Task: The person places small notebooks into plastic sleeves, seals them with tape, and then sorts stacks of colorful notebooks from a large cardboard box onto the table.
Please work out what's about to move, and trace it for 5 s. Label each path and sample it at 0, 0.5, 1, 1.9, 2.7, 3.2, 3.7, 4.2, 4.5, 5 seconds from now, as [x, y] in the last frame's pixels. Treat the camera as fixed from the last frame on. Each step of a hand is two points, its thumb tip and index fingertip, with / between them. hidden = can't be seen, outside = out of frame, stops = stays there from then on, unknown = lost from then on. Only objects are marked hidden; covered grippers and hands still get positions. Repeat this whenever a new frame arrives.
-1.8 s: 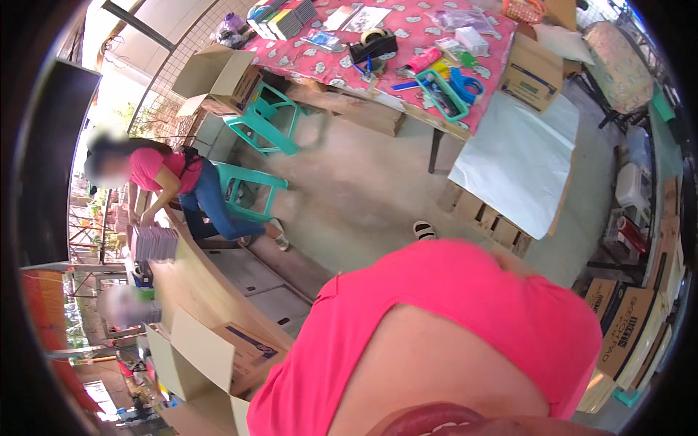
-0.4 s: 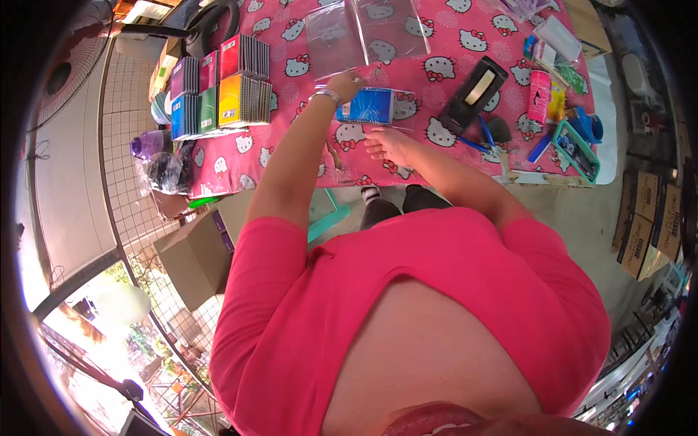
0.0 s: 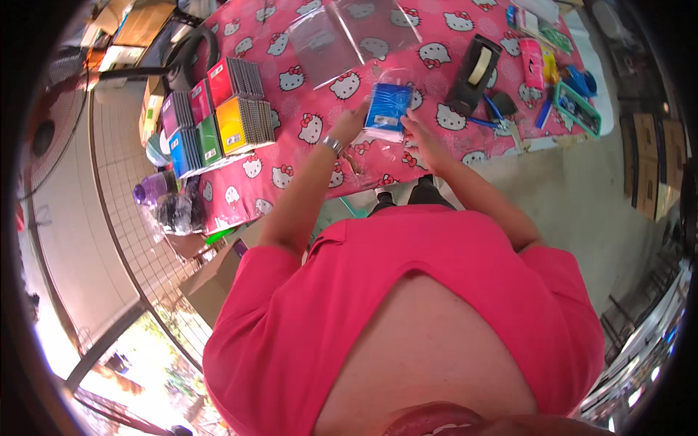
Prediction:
plastic-wrapped bundle of spiral notebooks: [388, 109] [386, 112] [388, 130] [385, 135] [386, 127] [388, 129] [367, 135] [368, 138] stops
left hand: [368, 101]/[367, 117] [346, 97]/[365, 98] [348, 110]/[376, 106] [374, 145]/[384, 130] [379, 128]/[378, 114] [377, 128]/[375, 114] [357, 165]/[361, 160] [362, 149]/[356, 123] [333, 132]/[341, 117] [355, 139]/[362, 125]
right hand: [406, 118]/[404, 117] [436, 104]/[426, 92] [425, 115]/[408, 107] [397, 152]/[400, 138] [474, 96]/[471, 101] [380, 120]/[391, 112] [363, 148]/[353, 117] [384, 154]/[385, 120] [385, 133]/[381, 117] [377, 139]/[371, 129]

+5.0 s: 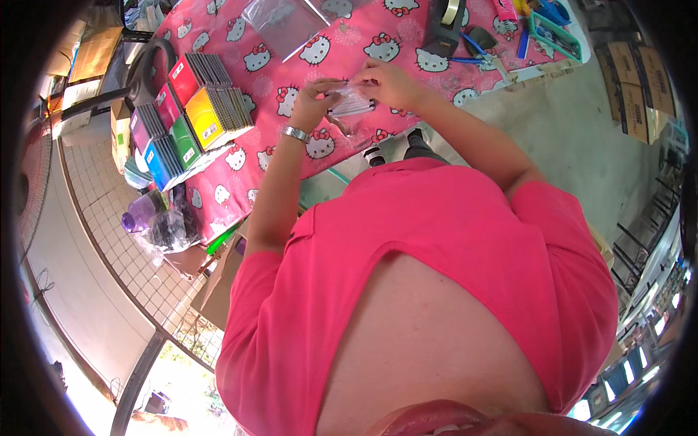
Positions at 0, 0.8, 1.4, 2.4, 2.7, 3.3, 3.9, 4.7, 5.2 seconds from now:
plastic-wrapped bundle of spiral notebooks: [350, 100] [351, 98] [351, 97] [356, 96] [280, 176] [255, 242] [265, 260] hidden hidden
pink spiral notebook: [167, 107] [167, 107] [167, 107] [167, 107] [167, 107] [167, 107] [167, 107] [174, 106] [131, 117]
left hand: [337, 100]/[341, 84] [342, 109]/[342, 103] [344, 104]/[338, 90] [348, 117]/[347, 96] [288, 170]/[237, 186] [243, 257]/[255, 252] [227, 281]/[228, 285] [152, 133]/[145, 134] [145, 133]/[147, 129]
right hand: [361, 93]/[352, 85] [361, 105]/[365, 98] [450, 33]/[450, 37] [369, 103]/[360, 83] [303, 166]/[291, 158] [283, 143]/[269, 138] [330, 34]/[324, 33] [178, 97]/[178, 78] [123, 108]/[125, 93]

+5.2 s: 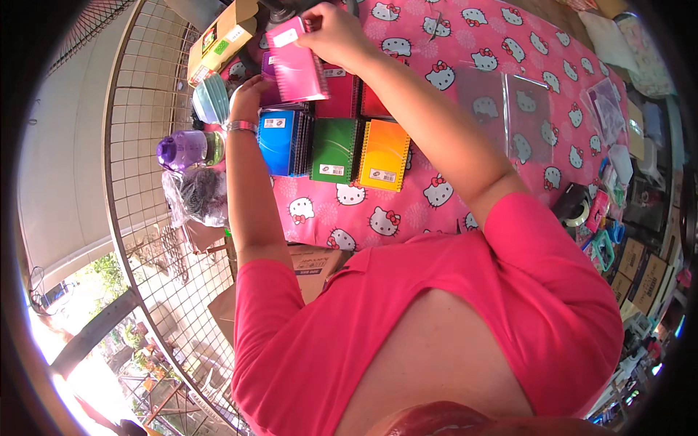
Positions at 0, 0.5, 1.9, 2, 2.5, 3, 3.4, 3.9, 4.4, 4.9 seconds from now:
stack of assorted spiral notebooks: [274, 81] [275, 83] [336, 202] [342, 209] [348, 219] [360, 217] [354, 230] [345, 227] [350, 221] [355, 232]
pink spiral notebook: [296, 61] [274, 81] [335, 208] hidden hidden hidden hidden hidden hidden hidden
red spiral notebook: [376, 98] [376, 98] [330, 185] [342, 208] [348, 218] [378, 207] hidden hidden hidden hidden
red spiral notebook: hidden hidden hidden [330, 156] [322, 157] [354, 219] [347, 232] hidden hidden hidden
yellow spiral notebook: [384, 155] [384, 155] [384, 155] [384, 155] [384, 155] [382, 147] [355, 199] [344, 222] [367, 208] [370, 211]
green spiral notebook: [334, 150] [334, 150] [334, 150] [334, 150] [334, 150] [334, 150] [334, 150] [322, 153] [348, 224] [348, 232]
blue spiral notebook: [276, 142] [276, 142] [276, 142] [276, 142] [276, 142] [276, 142] [276, 142] [276, 142] [271, 137] [297, 192]
left hand: [267, 79]/[268, 74] [251, 88]/[255, 82] [311, 206]/[318, 194] [312, 220]/[328, 197] [328, 228]/[331, 217] [345, 219]/[349, 208] [329, 231]/[339, 213] [313, 235]/[332, 211] [338, 229]/[348, 217] [317, 249]/[339, 221]
right hand: [295, 39]/[306, 21] [276, 86]/[298, 78] [341, 179]/[330, 149] [344, 185]/[341, 151] [331, 150]/[325, 131] [390, 144]/[417, 115] [361, 193]/[360, 165] [322, 143]/[314, 122] [276, 145]/[295, 110] [314, 198]/[310, 183]

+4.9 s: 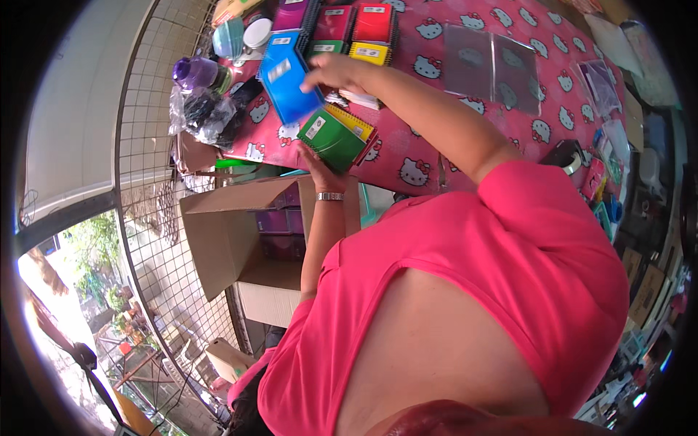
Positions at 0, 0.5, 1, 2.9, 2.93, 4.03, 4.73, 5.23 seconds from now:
stack of assorted spiral notebooks: [337, 138] [442, 130] [432, 142] [511, 181] [511, 181] [491, 153] [488, 174] [464, 141]
clear plastic sleeve: hidden [544, 96] [544, 96] [541, 104] [540, 104] [504, 168] [494, 146] [484, 150]
left hand: [297, 144]/[324, 129] [443, 150]/[434, 119] [434, 158]/[435, 137] [518, 95]/[506, 93] [519, 93]/[505, 92] [446, 196]/[451, 187] [449, 150]/[445, 123] [431, 150]/[434, 112]
right hand: [303, 88]/[303, 81] [454, 146]/[459, 115] [441, 158]/[452, 130] [501, 192]/[524, 178] [501, 191]/[524, 178] [508, 151]/[502, 155] [510, 174]/[494, 171] [478, 135]/[475, 148]

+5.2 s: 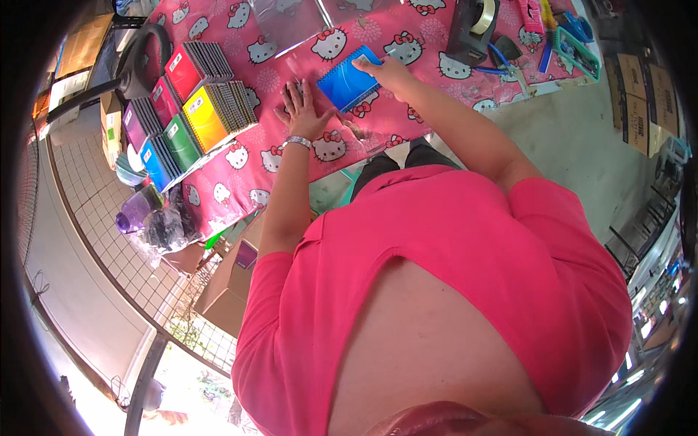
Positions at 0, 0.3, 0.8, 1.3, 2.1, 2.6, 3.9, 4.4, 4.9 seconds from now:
stack of assorted spiral notebooks: [350, 80] [347, 78] [345, 82] [349, 81] [350, 81] [355, 82] [345, 94] stops
clear plastic sleeve: [338, 100] [343, 98] [350, 100] [371, 115] [351, 92] [351, 83] [344, 76] [340, 79] [345, 84]
left hand: [332, 111]/[303, 80] [332, 95]/[318, 87] [332, 99]/[337, 100] [357, 148]/[355, 135] [389, 120]/[376, 94] [389, 120]/[368, 90] [337, 84]/[298, 62] [332, 86]/[290, 72] [335, 86]/[291, 73]
right hand: [355, 64]/[371, 74] [351, 63]/[375, 73] [348, 62]/[373, 70] [405, 122]/[400, 105] [366, 73]/[371, 67] [316, 72]/[336, 68] [344, 77]/[335, 52] [316, 51]/[313, 51] [321, 62]/[304, 58]

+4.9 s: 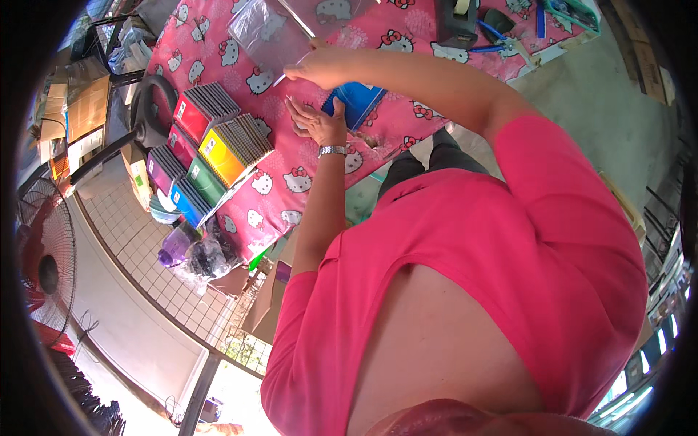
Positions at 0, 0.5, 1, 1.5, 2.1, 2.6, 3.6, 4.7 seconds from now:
stack of assorted spiral notebooks: [352, 102] [349, 104] [355, 100] [359, 89] [354, 91] [349, 92] [350, 92] [364, 105]
clear plastic sleeve: [347, 96] [349, 94] [357, 91] [361, 86] [357, 86] [353, 88] [350, 92] [362, 104]
left hand: [339, 99]/[292, 96] [338, 101]/[306, 100] [338, 102]/[313, 91] [343, 104]/[338, 88] [346, 98]/[340, 96] [353, 105]/[347, 99] [357, 115]/[350, 99] [341, 119]/[340, 94]
right hand: [317, 81]/[301, 80] [362, 102]/[334, 80] [357, 95]/[353, 93] [373, 131]/[359, 114] [369, 147]/[352, 121] [380, 134]/[366, 104] [358, 98]/[365, 90] [388, 84]/[370, 81]

